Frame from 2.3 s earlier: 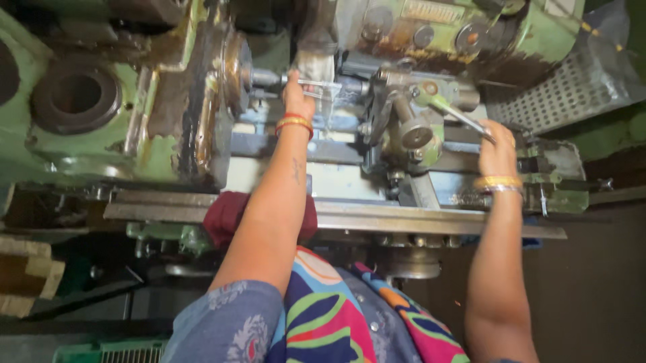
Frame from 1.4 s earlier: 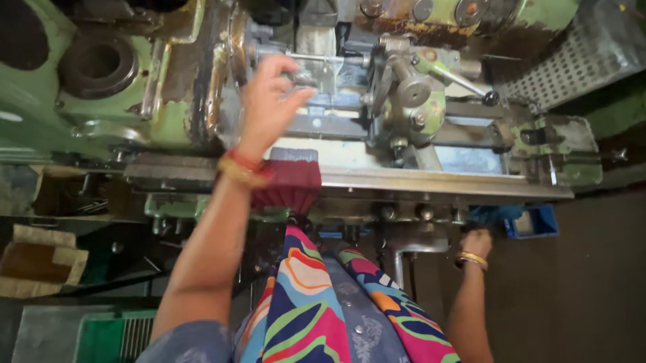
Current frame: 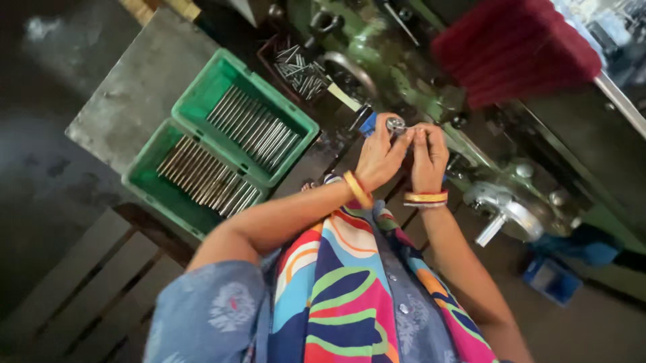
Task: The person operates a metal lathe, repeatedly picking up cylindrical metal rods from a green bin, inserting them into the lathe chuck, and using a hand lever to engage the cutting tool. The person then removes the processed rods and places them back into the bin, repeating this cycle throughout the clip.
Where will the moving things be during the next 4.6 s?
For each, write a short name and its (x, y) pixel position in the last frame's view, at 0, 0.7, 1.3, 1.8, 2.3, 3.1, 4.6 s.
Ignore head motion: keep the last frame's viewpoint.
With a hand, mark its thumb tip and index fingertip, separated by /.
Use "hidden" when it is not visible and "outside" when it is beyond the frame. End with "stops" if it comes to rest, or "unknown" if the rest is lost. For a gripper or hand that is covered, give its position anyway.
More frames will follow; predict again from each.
steel rod: (397, 127) (262, 127) hidden hidden hidden hidden hidden
steel rod: hidden hidden (225, 183) (286, 158) (367, 125) (390, 132) (437, 65)
metal lathe dog clamp: (395, 125) hidden hidden hidden hidden (395, 129) (413, 6)
left hand: (413, 132)/(400, 118) (261, 124)/(259, 125) (237, 188)/(236, 182) (223, 175)/(221, 174) (365, 136)/(373, 117) (410, 136)/(403, 117) outside/(417, 24)
right hand: (418, 134)/(413, 138) (504, 181)/(498, 180) (486, 158)/(480, 158) (481, 166)/(476, 166) (409, 143)/(402, 146) (403, 138)/(395, 148) (360, 158)/(338, 148)

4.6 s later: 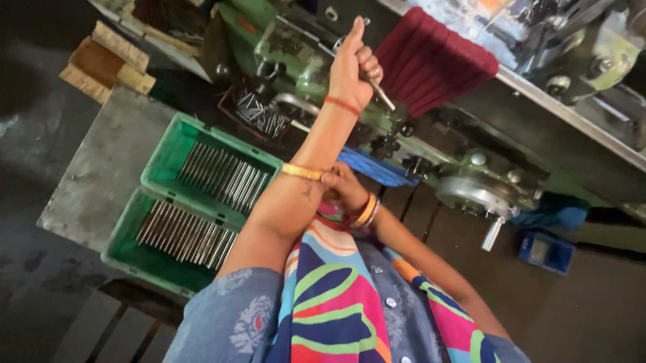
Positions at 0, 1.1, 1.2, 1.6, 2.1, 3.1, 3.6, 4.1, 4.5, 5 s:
steel rod: (374, 87) (367, 99) (368, 101) (355, 96) (318, 136) outside outside stops
metal lathe dog clamp: (341, 44) (336, 59) (337, 62) (331, 55) (316, 132) outside outside outside stops
left hand: (356, 19)/(348, 58) (355, 39)/(344, 70) (356, 42)/(346, 71) (334, 40)/(330, 69) (338, 140)/(316, 137) outside outside outside outside outside
right hand: (328, 180)/(307, 176) (327, 168)/(298, 169) (329, 170)/(300, 172) (339, 161)/(318, 170) (415, 200)/(414, 198) outside outside outside outside outside

